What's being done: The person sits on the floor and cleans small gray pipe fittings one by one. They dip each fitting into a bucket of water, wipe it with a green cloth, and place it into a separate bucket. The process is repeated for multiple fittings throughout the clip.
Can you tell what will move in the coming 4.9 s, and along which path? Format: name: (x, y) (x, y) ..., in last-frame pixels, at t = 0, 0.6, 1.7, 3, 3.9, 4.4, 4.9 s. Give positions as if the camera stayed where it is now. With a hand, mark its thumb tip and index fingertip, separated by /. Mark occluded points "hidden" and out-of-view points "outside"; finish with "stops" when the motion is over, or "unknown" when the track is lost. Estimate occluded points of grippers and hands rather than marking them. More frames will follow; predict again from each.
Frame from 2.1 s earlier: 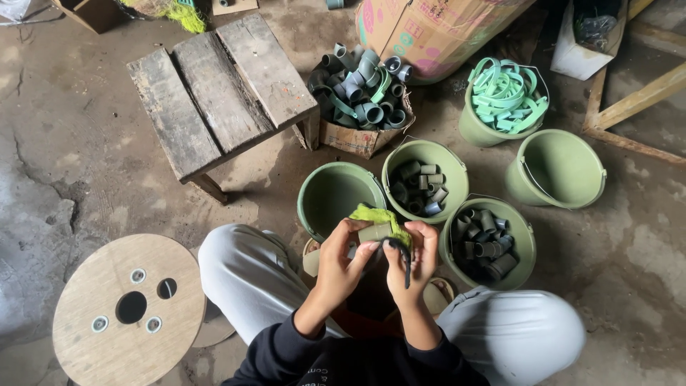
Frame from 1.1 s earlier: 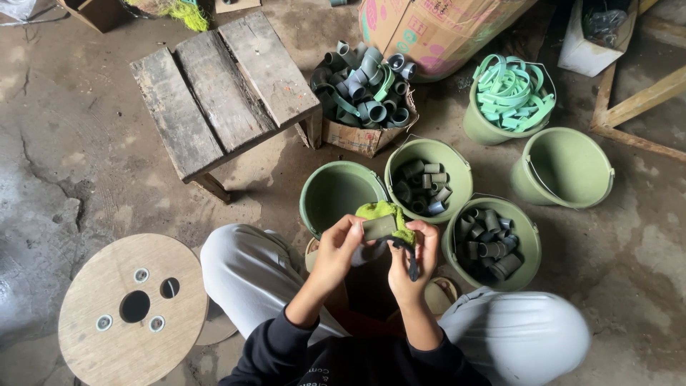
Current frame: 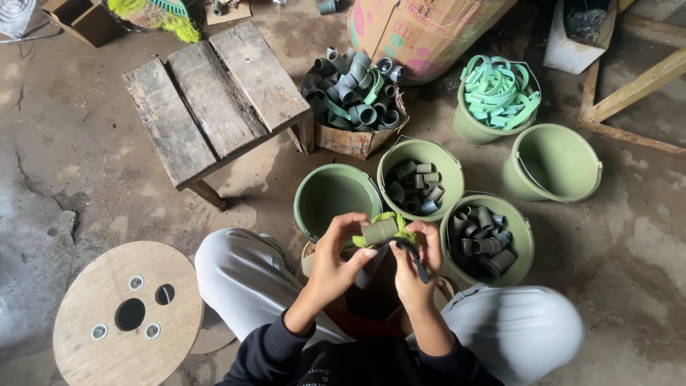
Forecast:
green and dark gray cloth: (390, 238) (393, 234) (392, 235) (397, 227) (388, 218) (375, 272) (387, 210)
small gray pipe fitting: (379, 231) (382, 230) (376, 230) (384, 213) (381, 211) (378, 216) (387, 205)
left hand: (370, 241)/(368, 221) (375, 252)/(362, 215) (371, 240)/(361, 223) (382, 224)/(377, 213) (382, 216)/(381, 218) (374, 227)/(379, 226) (384, 205)/(381, 205)
right hand: (392, 238)/(407, 232) (394, 241)/(412, 235) (402, 228)/(410, 224) (400, 236)/(397, 226) (388, 231)/(390, 222) (392, 234)/(395, 217) (393, 217)/(396, 194)

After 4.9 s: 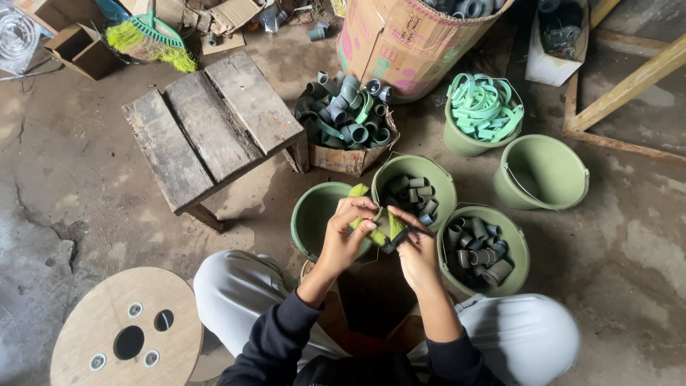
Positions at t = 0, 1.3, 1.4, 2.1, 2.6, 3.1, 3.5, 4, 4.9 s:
green and dark gray cloth: (382, 225) (379, 260) (381, 242) (385, 277) (418, 241) (430, 247) (443, 239) (433, 240) (444, 240)
small gray pipe fitting: (382, 220) (370, 230) (370, 226) (385, 228) (454, 229) (464, 237) hidden hidden hidden
left hand: (378, 220)/(376, 220) (368, 227)/(367, 226) (371, 227)/(371, 228) (374, 219)/(377, 220) (420, 239)/(419, 225) (434, 235)/(430, 221) (438, 229)/(440, 208) (406, 204)/(402, 196) (385, 171)/(387, 165)
right hand: (388, 231)/(389, 208) (378, 237)/(375, 230) (385, 236)/(376, 236) (384, 236)/(386, 241) (444, 237)/(448, 237) (457, 238)/(448, 238) (474, 231)/(464, 236) (453, 212)/(463, 199) (412, 175)/(407, 178)

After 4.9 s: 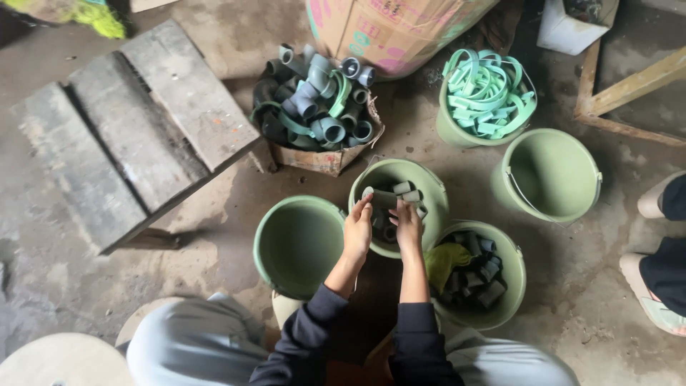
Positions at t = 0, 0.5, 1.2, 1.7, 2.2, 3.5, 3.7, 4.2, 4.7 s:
small gray pipe fitting: (383, 200) (299, 237) (304, 249) (294, 240) stops
left hand: (368, 204)/(370, 192) (284, 244)/(284, 231) (292, 234)/(295, 243) (289, 232)/(288, 238) (292, 225)/(297, 233) (289, 220)/(291, 238) (287, 222)/(288, 240) (287, 222)/(288, 239) (285, 219)/(287, 232)
right hand: (401, 201)/(395, 201) (309, 243)/(312, 237) (323, 244)/(321, 240) (293, 256)/(286, 232) (294, 239)/(301, 228) (286, 244)/(300, 227) (287, 244)/(298, 237) (287, 247)/(299, 238) (286, 246)/(294, 230)

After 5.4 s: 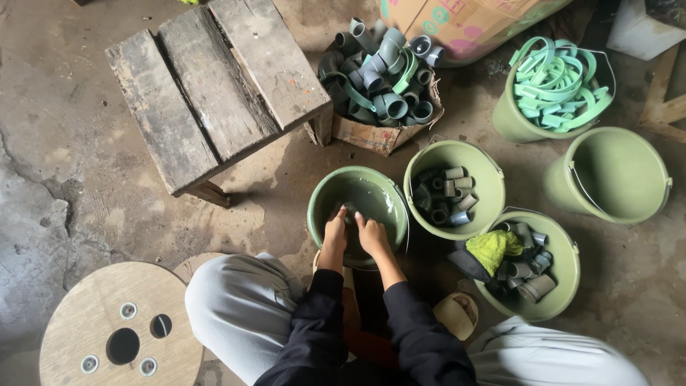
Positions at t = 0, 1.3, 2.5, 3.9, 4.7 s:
small gray pipe fitting: (350, 214) (358, 216) (361, 209) stops
left hand: (346, 201)/(340, 215) (352, 207)/(346, 217) (358, 204)/(357, 209) (362, 208)/(357, 208) (358, 204)/(353, 207)
right hand: (355, 213)/(365, 227) (361, 210)/(363, 222) (362, 206)/(368, 210) (363, 207)/(365, 207) (363, 205)/(368, 213)

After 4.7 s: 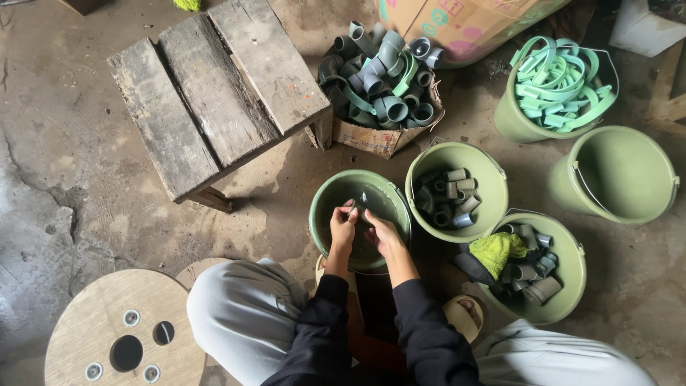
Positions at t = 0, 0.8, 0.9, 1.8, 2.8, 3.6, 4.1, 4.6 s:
small gray pipe fitting: (359, 211) (356, 208) (357, 208) (360, 213) (377, 237) (367, 235) (363, 236) (486, 253)
left hand: (356, 207)/(351, 210) (362, 207)/(342, 202) (363, 206)/(342, 201) (370, 217)/(361, 202) (384, 251)/(372, 218) (374, 252)/(356, 227) (373, 242)/(355, 223) (492, 267)/(480, 236)
right hand: (360, 208)/(366, 217) (375, 206)/(372, 216) (373, 207)/(371, 216) (376, 207)/(371, 218) (382, 244)/(392, 219) (374, 251)/(383, 225) (376, 253)/(375, 232) (485, 260)/(516, 253)

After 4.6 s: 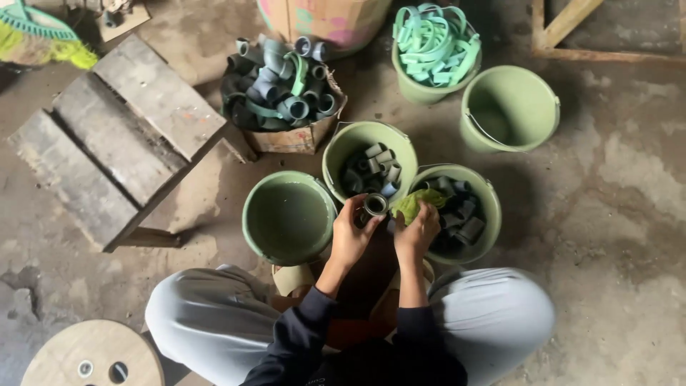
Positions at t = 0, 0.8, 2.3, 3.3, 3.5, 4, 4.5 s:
green and dark gray cloth: (416, 204) (430, 201) (369, 220) (389, 211) (383, 221) (396, 208) (397, 213)
small gray pipe fitting: (374, 206) (370, 215) (354, 245) (378, 243) (373, 240) (375, 233) (378, 230)
left hand: (382, 217)/(366, 193) (377, 231)/(365, 199) (319, 234)/(333, 243) (348, 228)/(355, 237) (354, 251)/(366, 231) (356, 225)/(368, 234) (375, 254)/(368, 225)
right hand: (398, 214)/(419, 200) (442, 232)/(460, 216) (356, 260)/(366, 249) (391, 253)/(387, 238) (401, 228)/(392, 228) (394, 243)/(394, 233) (412, 217)/(403, 214)

